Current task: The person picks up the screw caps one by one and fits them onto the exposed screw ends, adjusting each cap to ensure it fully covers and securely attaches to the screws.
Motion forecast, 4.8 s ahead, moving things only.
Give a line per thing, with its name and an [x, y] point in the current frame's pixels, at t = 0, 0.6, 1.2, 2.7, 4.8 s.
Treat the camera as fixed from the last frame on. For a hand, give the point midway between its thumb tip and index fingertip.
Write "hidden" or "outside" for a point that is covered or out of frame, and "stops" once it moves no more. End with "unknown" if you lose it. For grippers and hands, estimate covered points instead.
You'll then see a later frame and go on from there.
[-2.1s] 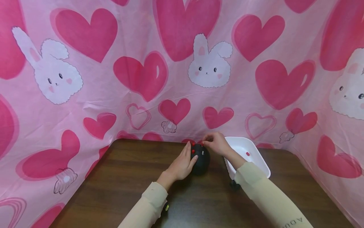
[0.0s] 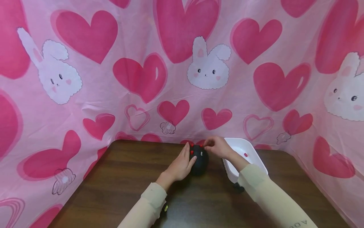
right hand: [204, 148] [212, 145] [221, 145] [241, 149] [246, 162]

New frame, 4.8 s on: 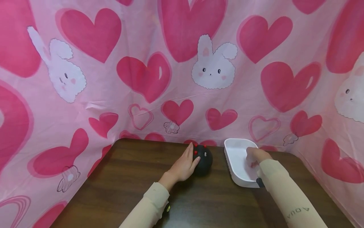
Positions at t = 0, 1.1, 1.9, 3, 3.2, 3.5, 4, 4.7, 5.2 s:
small red screw cap: hidden [235, 166] [233, 157] [227, 148] [225, 147] [223, 146] [220, 146] [213, 148] [209, 150]
right hand: [251, 164] [236, 166] [234, 157] [228, 147] [226, 146] [225, 145] [221, 146] [213, 148] [210, 150]

